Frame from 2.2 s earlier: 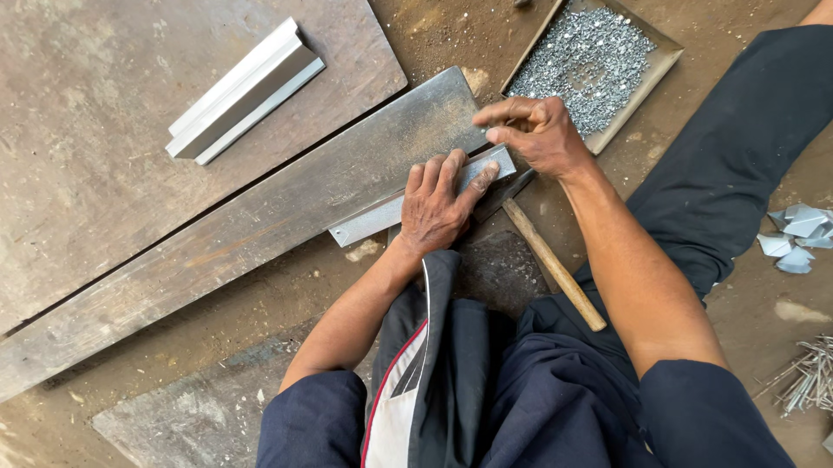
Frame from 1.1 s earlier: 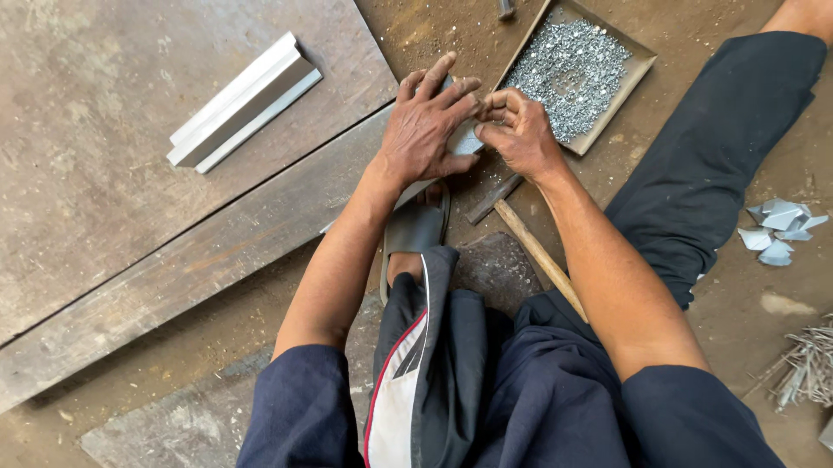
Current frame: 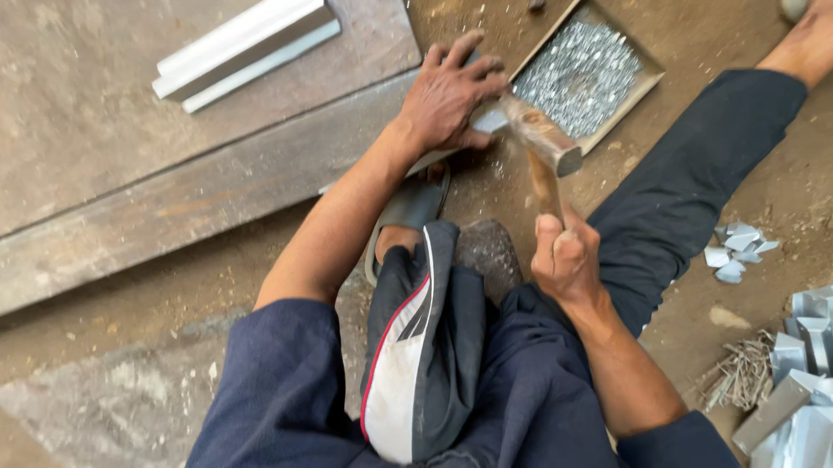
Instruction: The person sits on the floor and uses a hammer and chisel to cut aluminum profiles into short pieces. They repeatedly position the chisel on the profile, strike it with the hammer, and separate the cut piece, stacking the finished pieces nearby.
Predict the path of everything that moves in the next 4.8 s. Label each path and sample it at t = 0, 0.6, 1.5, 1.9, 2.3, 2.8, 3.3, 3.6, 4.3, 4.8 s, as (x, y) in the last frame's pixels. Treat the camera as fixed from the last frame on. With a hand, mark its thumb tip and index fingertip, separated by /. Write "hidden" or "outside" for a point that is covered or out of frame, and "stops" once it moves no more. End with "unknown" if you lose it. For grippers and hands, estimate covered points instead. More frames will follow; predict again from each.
wooden-handled hammer: (547, 189) (600, 210) (550, 217) (525, 224) stops
folded aluminum profile: (423, 156) (422, 149) (419, 149) (417, 143) (490, 144) (832, 460) hidden hidden hidden hidden
folded aluminum profile: (243, 48) (243, 48) (243, 48) (243, 48) (243, 48) (243, 48) (243, 48) (243, 48) (248, 31) outside
left hand: (482, 145)/(505, 88) (480, 138)/(494, 79) (488, 139)/(496, 87) (467, 129)/(474, 101) (517, 209)/(539, 189) (465, 210)/(472, 193) (458, 199)/(457, 185) (354, 64)/(337, 33) (277, 50)/outside (277, 11)/outside
right hand: (544, 207)/(536, 208) (561, 214)/(542, 216) (540, 238)/(550, 267) (516, 202)/(543, 154) (544, 224)/(572, 146) (803, 411)/(797, 425) outside (635, 214)/(660, 216) (630, 213)/(640, 240) (610, 184)/(644, 184)

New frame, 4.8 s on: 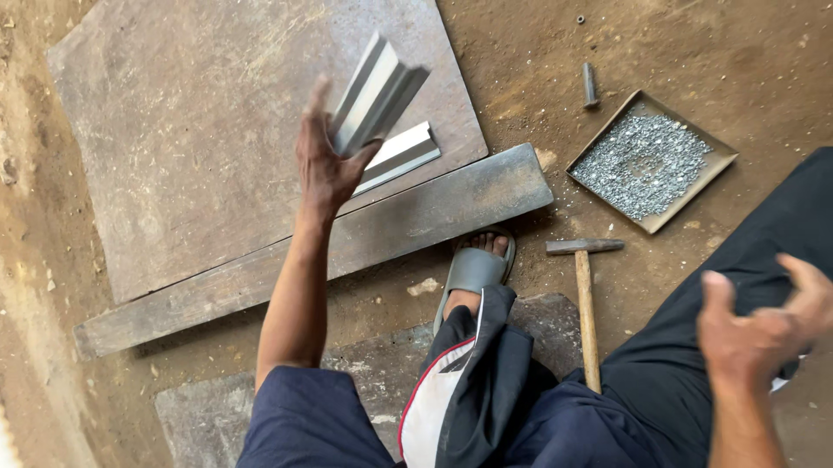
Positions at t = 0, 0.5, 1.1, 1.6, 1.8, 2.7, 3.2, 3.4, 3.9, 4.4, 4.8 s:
folded aluminum profile: (374, 101) (578, 211) (600, 210) (415, 223) (418, 222) (409, 210) stops
small folded metal end cap: hidden hidden hidden outside outside (635, 293) (625, 261) (624, 263) (617, 273) (627, 276) (622, 240)
left hand: (385, 147)/(340, 93) (579, 213)/(573, 181) (607, 240)/(591, 163) (440, 235)/(443, 200) (438, 229)/(437, 193) (624, 312)/(631, 300) (616, 265)/(594, 263) (625, 257)/(604, 252) (618, 262)/(634, 212) (632, 267)/(646, 203) (617, 233)/(611, 233)
right hand: (692, 279)/(734, 281) (578, 248)/(573, 205) (547, 267)/(572, 241) outside outside (619, 290)/(614, 284) (607, 277)/(651, 253) (610, 274)/(636, 258) (588, 279)/(613, 262) (597, 274)/(617, 250) (616, 243)/(631, 218)

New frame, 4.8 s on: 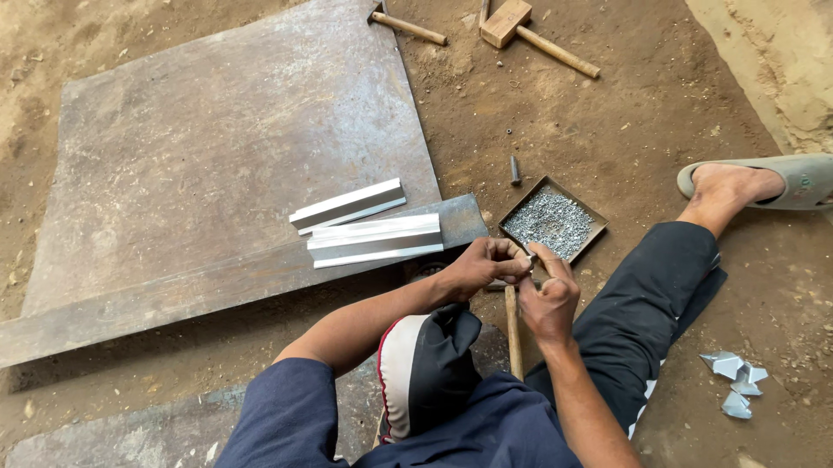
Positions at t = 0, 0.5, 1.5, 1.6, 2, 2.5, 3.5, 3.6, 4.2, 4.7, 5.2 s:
wooden-handled hammer: (512, 319) (512, 319) (512, 319) (512, 319) (512, 319) (537, 280) (518, 337) (517, 343) stops
folded aluminum profile: (376, 241) (376, 241) (422, 239) (423, 239) (426, 234) (428, 230) (428, 230) (429, 228) (427, 228) stops
small folded metal end cap: (527, 264) (497, 247) (486, 228) hidden hidden hidden hidden hidden hidden hidden hidden
left hand: (525, 264)/(522, 267) (492, 261)/(489, 255) (456, 245)/(451, 222) (455, 245)/(451, 222) (462, 244)/(460, 206) (487, 226)/(490, 205) (482, 230)/(495, 213) (483, 228)/(495, 213) (492, 226)/(494, 214) (488, 216)/(490, 211) (486, 199)/(490, 215)
right hand: (524, 266)/(532, 246) (501, 260)/(504, 236) (480, 245)/(481, 224) (477, 247)/(482, 219) (511, 282)/(527, 277) (522, 295)/(526, 309) (507, 337)/(515, 347) (528, 310)/(538, 305) (554, 233)/(553, 246) (545, 254)/(539, 261) (492, 247)/(494, 242)

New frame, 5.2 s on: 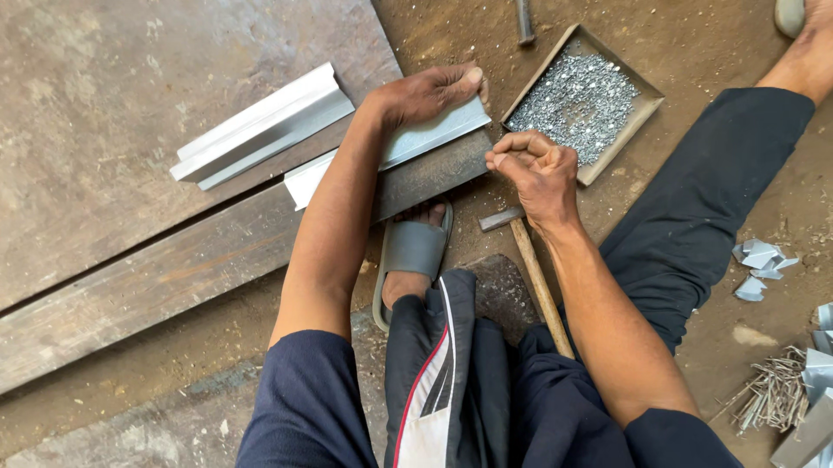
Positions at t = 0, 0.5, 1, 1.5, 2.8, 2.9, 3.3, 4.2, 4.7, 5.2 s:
wooden-handled hammer: (534, 270) (534, 270) (534, 270) (548, 263) (524, 174) (523, 160) (648, 213) (575, 153) (592, 244) (575, 197)
folded aluminum profile: (388, 147) (388, 134) (389, 145) (387, 150) (387, 147) (387, 143) (386, 147) (388, 142) (409, 201) (417, 193)
left hand: (485, 79)/(486, 98) (479, 53)/(486, 78) (480, 70)/(488, 97) (478, 77)/(482, 102) (483, 74)/(484, 72) (486, 73)/(485, 67) (482, 69)/(488, 99) (478, 74)/(472, 61) (469, 183)/(492, 146) (455, 188)/(485, 156)
right hand: (497, 157)/(498, 148) (481, 118)/(478, 113) (518, 172)/(527, 154) (546, 273)/(541, 285) (536, 204)/(538, 228) (536, 203)/(533, 226) (597, 252)/(567, 243) (574, 199)/(556, 226) (567, 264)/(570, 287) (559, 209)/(561, 248)

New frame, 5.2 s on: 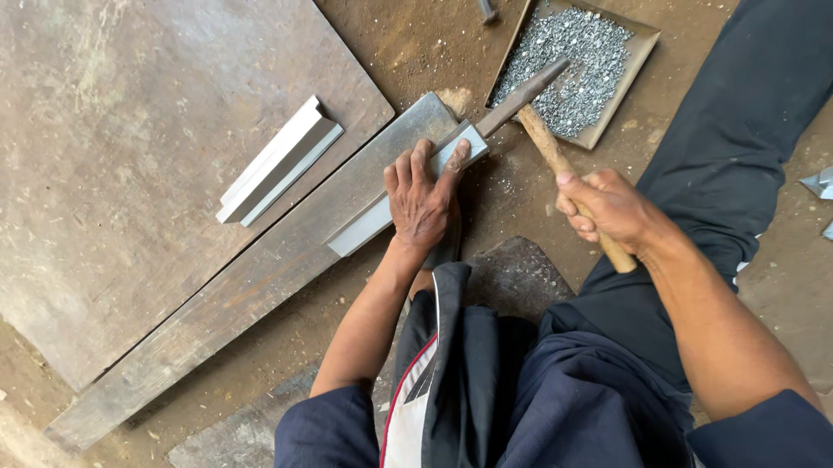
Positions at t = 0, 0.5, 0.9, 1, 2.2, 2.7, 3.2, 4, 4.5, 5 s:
wooden-handled hammer: (557, 162) (553, 241) (549, 245) (549, 245) (549, 245) (549, 245) (549, 245) (531, 186) (550, 190) (663, 133)
left hand: (447, 178)/(463, 141) (456, 172)/(464, 141) (451, 182)/(464, 140) (451, 180)/(463, 140) (460, 190)/(474, 159) (471, 185)/(459, 130) (471, 170)/(472, 114) (473, 166)/(476, 105) stops
right hand: (558, 176)/(570, 215) (542, 241)/(553, 236) (542, 99)/(545, 110) (543, 97)/(550, 105) (484, 134)/(477, 128) (477, 142)/(481, 119) (510, 199)/(535, 168) (551, 222)/(549, 228) (573, 223)/(560, 241) (638, 211)/(619, 242)

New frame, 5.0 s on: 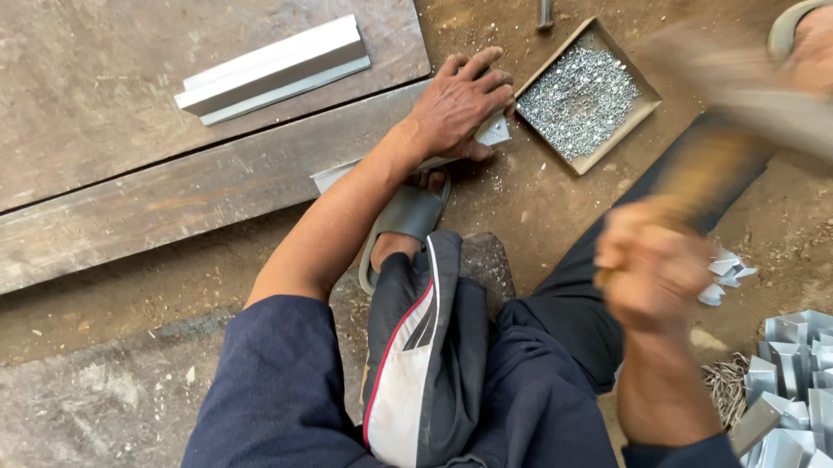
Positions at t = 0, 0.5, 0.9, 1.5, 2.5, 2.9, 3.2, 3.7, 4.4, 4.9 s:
wooden-handled hammer: (696, 175) (562, 232) (520, 254) stops
folded aluminum profile: (411, 153) (412, 154) (412, 162) (354, 141) (354, 154) (367, 148) stops
small folded metal end cap: hidden hidden hidden hidden (715, 305) (712, 304) (745, 304) (524, 191) (538, 213) (513, 197)
left hand: (482, 154)/(506, 100) (489, 144)/(513, 87) (472, 139)/(474, 120) (328, 167)/(334, 159) (418, 150)/(407, 126) (422, 177)/(409, 155) (464, 195)/(467, 176) (524, 197)/(532, 177) (518, 182)/(523, 173) (530, 210)/(530, 153)
right hand: (646, 233)/(613, 256) (557, 247)/(547, 279) (517, 232)/(533, 223) (438, 145)/(442, 103) (714, 308)/(717, 308) (726, 296)/(729, 295) (754, 312)/(759, 319) (530, 206)/(522, 206) (551, 220)/(537, 212) (508, 213)/(519, 189)

